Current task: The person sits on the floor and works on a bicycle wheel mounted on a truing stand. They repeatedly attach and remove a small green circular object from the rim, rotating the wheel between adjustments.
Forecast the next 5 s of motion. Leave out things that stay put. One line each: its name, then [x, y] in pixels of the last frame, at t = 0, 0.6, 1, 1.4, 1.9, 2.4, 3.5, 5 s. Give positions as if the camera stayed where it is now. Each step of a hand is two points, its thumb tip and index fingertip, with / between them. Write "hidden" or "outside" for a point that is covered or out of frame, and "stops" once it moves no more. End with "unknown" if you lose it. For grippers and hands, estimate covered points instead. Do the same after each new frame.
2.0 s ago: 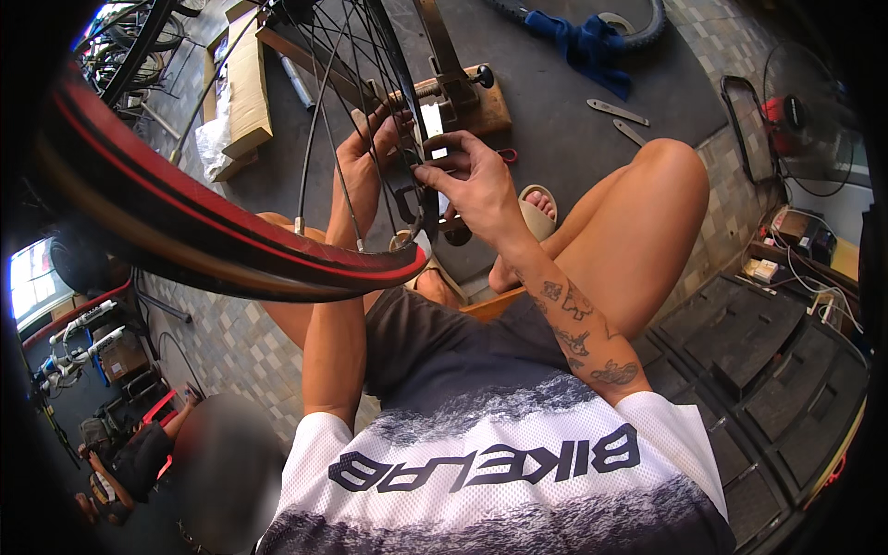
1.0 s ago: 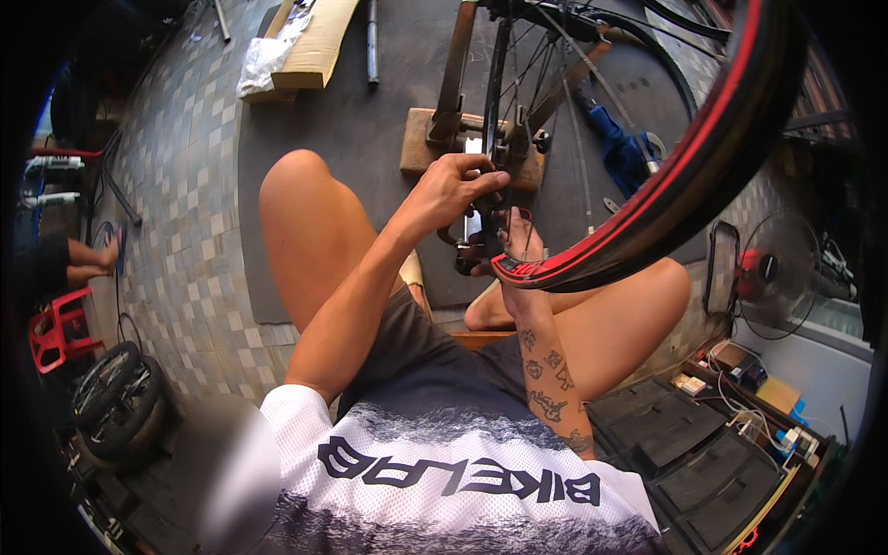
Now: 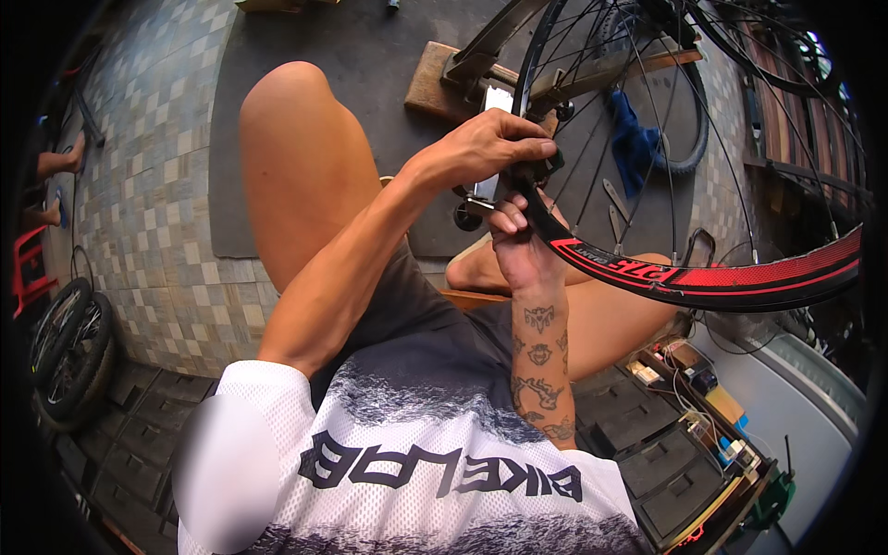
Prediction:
black and red spoked bicycle wheel: [680, 146] [677, 155] [682, 158] [680, 155] [680, 161] [682, 169] [656, 144] outside
left hand: [554, 149]/[550, 153] [540, 148]/[538, 147] [542, 155]/[540, 150] [542, 147]/[540, 145] [535, 141]/[529, 145] [545, 156]/[541, 146] [547, 149]/[527, 134] [532, 113]/[528, 98]
right hand: [551, 195]/[537, 190] [547, 188]/[525, 175] [549, 189]/[522, 176] [544, 185]/[522, 177] [544, 186]/[523, 175] [544, 188]/[521, 169] [533, 179]/[517, 172] [527, 160]/[538, 146]

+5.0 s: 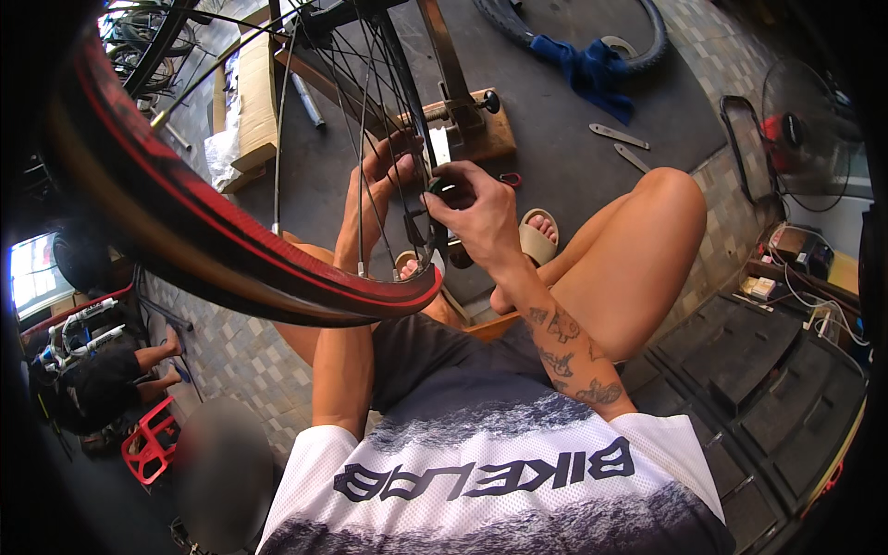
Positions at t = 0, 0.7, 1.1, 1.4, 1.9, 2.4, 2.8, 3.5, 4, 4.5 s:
black and red spoked bicycle wheel: [264, 160] [264, 167] [266, 176] [269, 179] [264, 167] [273, 159] [269, 168] [272, 178] [268, 180] [266, 170]
small green ring-shaped spoke wrench: [440, 187] [427, 201] [417, 203] [414, 204] [412, 204] [418, 198] [417, 205] [414, 203] [414, 203] [454, 213]
left hand: [410, 157]/[415, 139] [412, 149]/[413, 127] [410, 147]/[416, 127] [412, 143]/[413, 125] [412, 207]/[420, 200] [362, 169]/[392, 151] [404, 167]/[413, 148] stops
right hand: [428, 198]/[440, 174] [440, 205]/[432, 186] [427, 209]/[417, 188] [428, 220]/[421, 194] [427, 209]/[421, 180] [435, 196]/[436, 180] [432, 217]/[430, 201] [424, 212]/[426, 194] [426, 216]/[427, 201] [426, 215]/[441, 193]

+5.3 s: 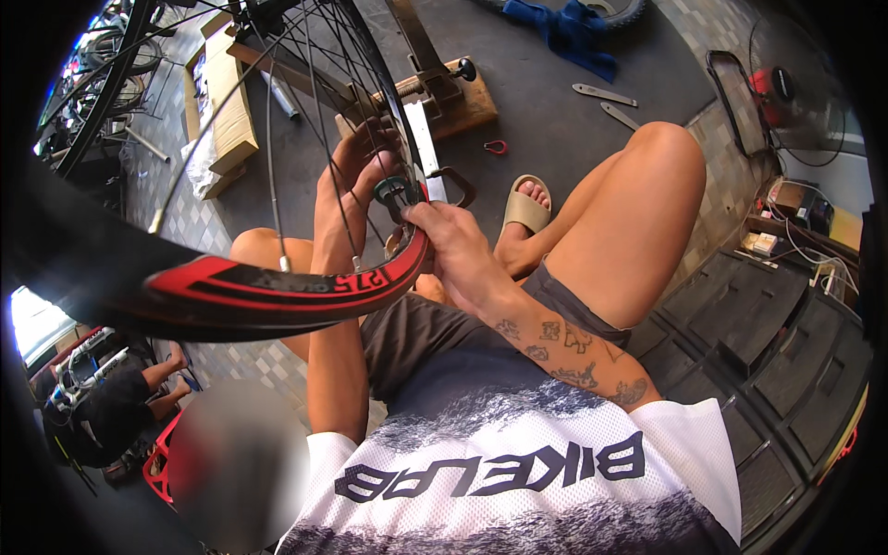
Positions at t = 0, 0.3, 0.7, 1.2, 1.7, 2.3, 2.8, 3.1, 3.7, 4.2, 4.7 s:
black and red spoked bicycle wheel: [236, 166] [234, 163] [233, 173] [229, 168] [223, 174] [218, 186] [218, 174] [225, 184] [212, 165] [294, 21] [245, 134]
small green ring-shaped spoke wrench: [390, 187] [390, 180] [390, 191] [373, 165] [384, 176] [387, 176] [387, 175] [387, 167] hidden hidden [411, 150]
left hand: [387, 152]/[382, 125] [382, 145]/[381, 119] [383, 150]/[381, 123] [374, 160]/[379, 168] [394, 171]/[384, 199] [405, 174]/[405, 179] [400, 178]/[411, 166] [397, 163]/[396, 173] [395, 167]/[394, 166] [395, 144]/[390, 124] [384, 109]/[381, 89]
right hand: [411, 203]/[400, 214] [405, 195]/[412, 166] [400, 195]/[402, 182] [424, 166]/[417, 190] [420, 186]/[399, 217] [423, 186]/[399, 216] [415, 192]/[386, 206] [424, 183]/[390, 214] [408, 185]/[418, 179] [409, 167]/[423, 185] [421, 162]/[418, 157]

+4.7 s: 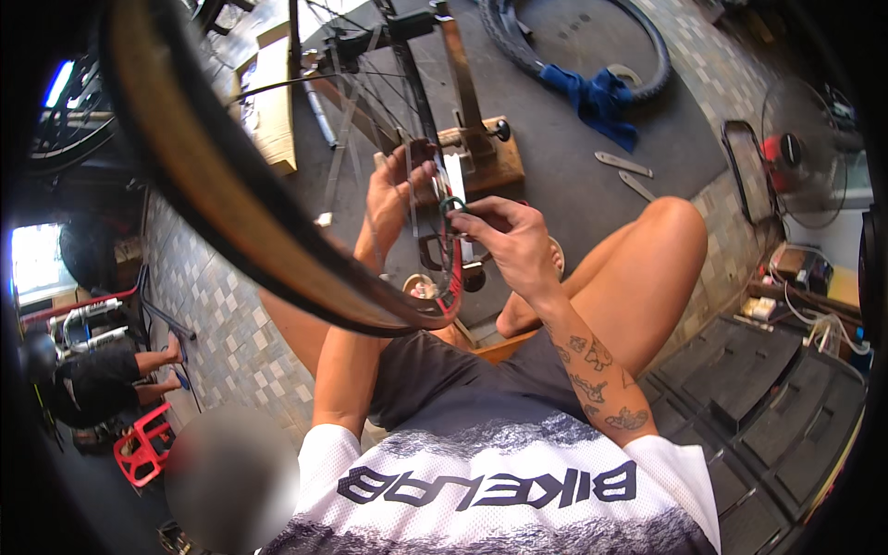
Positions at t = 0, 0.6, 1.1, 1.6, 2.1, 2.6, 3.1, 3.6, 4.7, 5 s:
black and red spoked bicycle wheel: [298, 160] [274, 192] [276, 198] [276, 172] [265, 170] [280, 168] [273, 172] [271, 184] stops
small green ring-shaped spoke wrench: [452, 208] [432, 226] [435, 226] [428, 223] [428, 217] [422, 218] [427, 221] [431, 220] [407, 239] [418, 238]
left hand: [430, 164]/[428, 145] [415, 151]/[421, 137] [407, 141]/[422, 129] [395, 181]/[409, 177] [423, 214]/[428, 208] [439, 213]/[419, 234] [440, 222]/[436, 214] [448, 225]/[423, 229] [407, 237]/[392, 243] [430, 242]/[405, 247]
right hand: [461, 220]/[457, 215] [441, 236]/[438, 230] [443, 245]/[440, 218] [459, 231]/[463, 220] [455, 232]/[431, 231] [464, 225]/[435, 240] [457, 227]/[429, 230] [459, 226]/[434, 233] [458, 222]/[430, 242] [461, 220]/[430, 240]

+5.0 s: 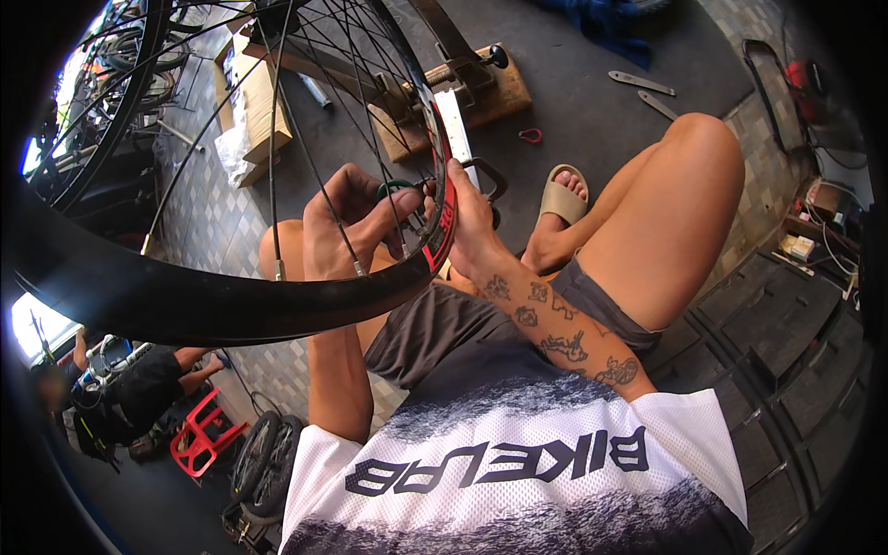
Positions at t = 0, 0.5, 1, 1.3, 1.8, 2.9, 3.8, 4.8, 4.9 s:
black and red spoked bicycle wheel: [243, 166] [240, 172] [242, 166] [245, 175] [242, 178] [235, 183] [244, 168] stops
small green ring-shaped spoke wrench: [397, 190] [399, 184] [394, 181] [395, 188] [396, 180] [395, 190] [418, 156] [386, 125] [369, 128]
left hand: [410, 192]/[385, 202] [415, 186]/[385, 198] [407, 182]/[373, 196] [417, 191]/[383, 204] [407, 185]/[378, 173] [419, 194]/[382, 171] [419, 151]/[423, 157] [376, 119]/[394, 124] [355, 118]/[374, 125]
right hand: [459, 159]/[428, 185] [456, 161]/[429, 187] [459, 159]/[427, 187] [461, 158]/[429, 185] [459, 159]/[429, 184] [454, 162]/[426, 185] [460, 181]/[425, 205] [458, 171]/[431, 196] [457, 170]/[429, 195]

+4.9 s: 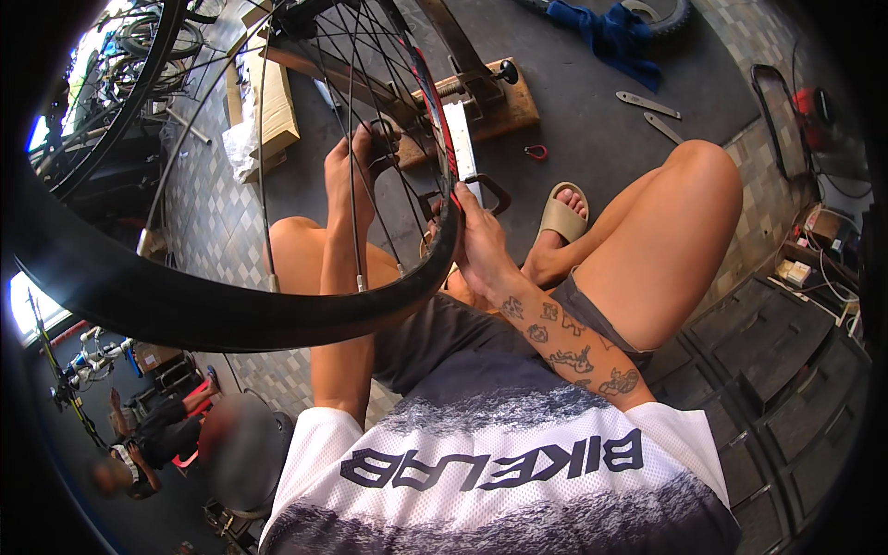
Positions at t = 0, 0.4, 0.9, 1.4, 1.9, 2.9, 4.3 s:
black and red spoked bicycle wheel: [250, 166] [253, 172] [248, 171] [249, 190] [253, 194] [247, 173] [250, 183]
small green ring-shaped spoke wrench: [380, 136] [415, 189] [422, 189] [425, 190] [426, 189] [391, 207] [426, 187]
left hand: [367, 125]/[385, 133] [394, 183]/[408, 192] [402, 181]/[412, 196] [424, 186]/[414, 209] [416, 197]/[427, 179] [379, 210]/[369, 203] [446, 196]/[423, 194]

